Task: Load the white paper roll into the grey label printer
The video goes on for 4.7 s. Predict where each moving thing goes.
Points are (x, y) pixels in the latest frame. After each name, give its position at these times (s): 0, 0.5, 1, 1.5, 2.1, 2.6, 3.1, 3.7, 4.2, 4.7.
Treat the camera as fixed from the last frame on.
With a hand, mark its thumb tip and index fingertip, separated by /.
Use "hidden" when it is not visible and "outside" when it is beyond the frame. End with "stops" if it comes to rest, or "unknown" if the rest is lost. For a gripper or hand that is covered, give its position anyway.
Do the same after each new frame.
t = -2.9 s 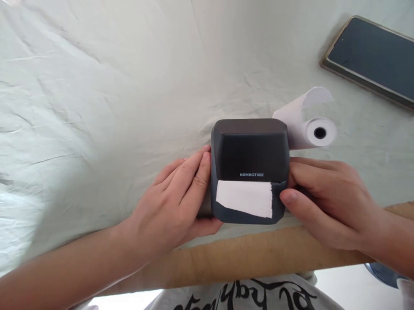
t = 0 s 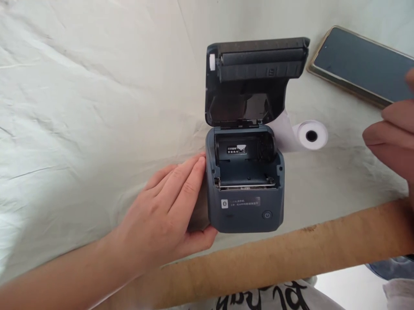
thick white paper roll: (303, 135) (303, 135) (303, 135) (310, 155) (316, 156) (315, 153) (311, 157) (308, 160) (329, 163) (241, 149)
left hand: (208, 212)/(219, 149) (206, 214)/(213, 154) (209, 209)/(214, 157) (209, 207)/(214, 154) (207, 208)/(218, 155) (206, 207)/(217, 154) (206, 207)/(218, 151) (206, 210)/(216, 154) (208, 210)/(213, 160) (205, 209)/(209, 162)

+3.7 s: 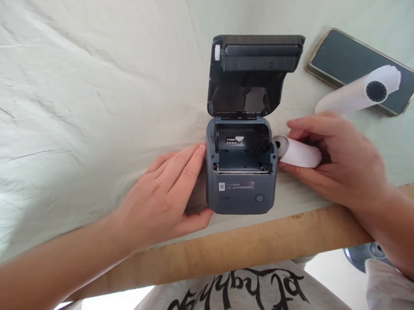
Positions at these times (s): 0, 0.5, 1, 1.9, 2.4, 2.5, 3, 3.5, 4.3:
thick white paper roll: (298, 152) (313, 153) (237, 138) (237, 148) (244, 159) (244, 160) (248, 185) (250, 181) (250, 181)
left hand: (203, 196)/(214, 142) (204, 196)/(211, 149) (201, 194)/(207, 151) (205, 196)/(210, 143) (204, 197)/(233, 189) (204, 197)/(232, 190) (205, 197)/(231, 185) (205, 195)/(229, 167) (207, 196)/(231, 165)
right hand: (276, 156)/(274, 137) (290, 154)/(298, 155) (240, 148)/(254, 156) (261, 143)/(250, 156) (247, 177)/(265, 132) (251, 168)/(275, 99) (258, 160)/(251, 130) (252, 160)/(244, 132) (260, 162)/(246, 133)

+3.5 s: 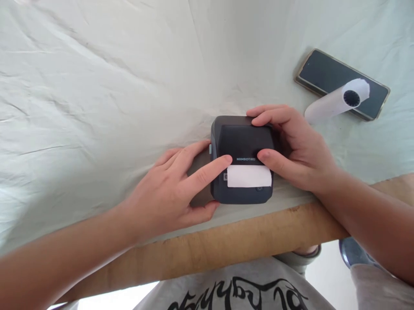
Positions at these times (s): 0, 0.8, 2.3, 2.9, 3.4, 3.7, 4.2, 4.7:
left hand: (209, 189)/(231, 160) (210, 190)/(233, 158) (216, 197)/(229, 145) (212, 189)/(219, 139) (214, 187)/(225, 144) (214, 189)/(227, 145) (217, 194)/(218, 137) (218, 193)/(220, 144)
right hand: (251, 154)/(245, 129) (259, 154)/(246, 129) (267, 150)/(250, 135) (260, 147)/(246, 129) (255, 149)/(247, 124) (261, 156)/(251, 128) (270, 161)/(251, 132) (262, 160)/(250, 130)

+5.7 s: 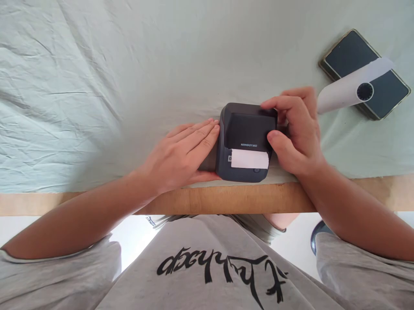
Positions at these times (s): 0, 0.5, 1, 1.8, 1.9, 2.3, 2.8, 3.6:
thick white paper roll: (250, 159) (250, 159) (250, 159) (250, 159) (250, 159) (250, 159) (250, 159) (326, 103)
left hand: (226, 177)/(230, 131) (224, 178)/(227, 130) (220, 177)/(235, 138) (208, 172)/(231, 140) (209, 172)/(231, 141) (209, 162)/(229, 142) (220, 159)/(223, 120) (220, 157)/(222, 120)
right hand: (267, 135)/(255, 111) (259, 138)/(255, 107) (253, 153)/(253, 112) (254, 152)/(257, 113) (255, 153)/(257, 115) (253, 156)/(258, 111) (284, 119)/(288, 97) (324, 95)/(308, 87)

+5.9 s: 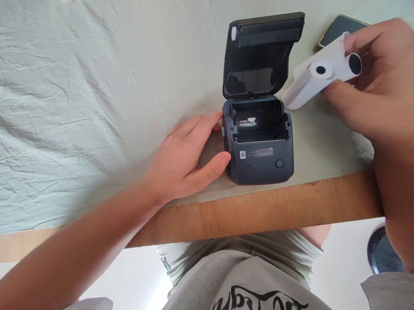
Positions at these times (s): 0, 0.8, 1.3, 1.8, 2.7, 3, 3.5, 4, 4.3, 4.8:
thick white paper roll: (308, 84) (295, 68) stops
thin white paper roll: (346, 68) (336, 72) (318, 83) (290, 102) (262, 121) (262, 117) (269, 103) (263, 105) (264, 127) (261, 126)
left hand: (227, 153)/(229, 117) (226, 151)/(228, 116) (226, 151)/(229, 118) (229, 154)/(227, 117) (231, 153)/(233, 117) (235, 156)/(236, 124) (232, 157)/(231, 122) (231, 156)/(230, 122) (233, 159)/(236, 118) (237, 167)/(244, 130)

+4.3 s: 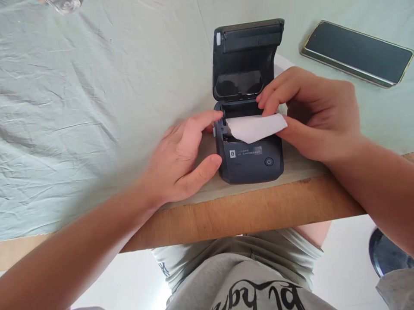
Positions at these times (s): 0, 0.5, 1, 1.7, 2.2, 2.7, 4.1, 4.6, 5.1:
thin white paper roll: (254, 127) (250, 126) (243, 123) (245, 114) (248, 136) (251, 142) (256, 155) stops
left hand: (223, 159)/(227, 119) (227, 167)/(236, 132) (225, 165)/(235, 140) (222, 165)/(233, 128) (220, 170)/(239, 141) (229, 181)/(245, 151) (227, 170)/(237, 128) (227, 174)/(237, 130) (222, 178)/(238, 132)
right hand: (259, 122)/(262, 123) (265, 140)/(260, 134) (259, 142)/(255, 141) (281, 130)/(241, 128) (284, 166)/(267, 152) unknown

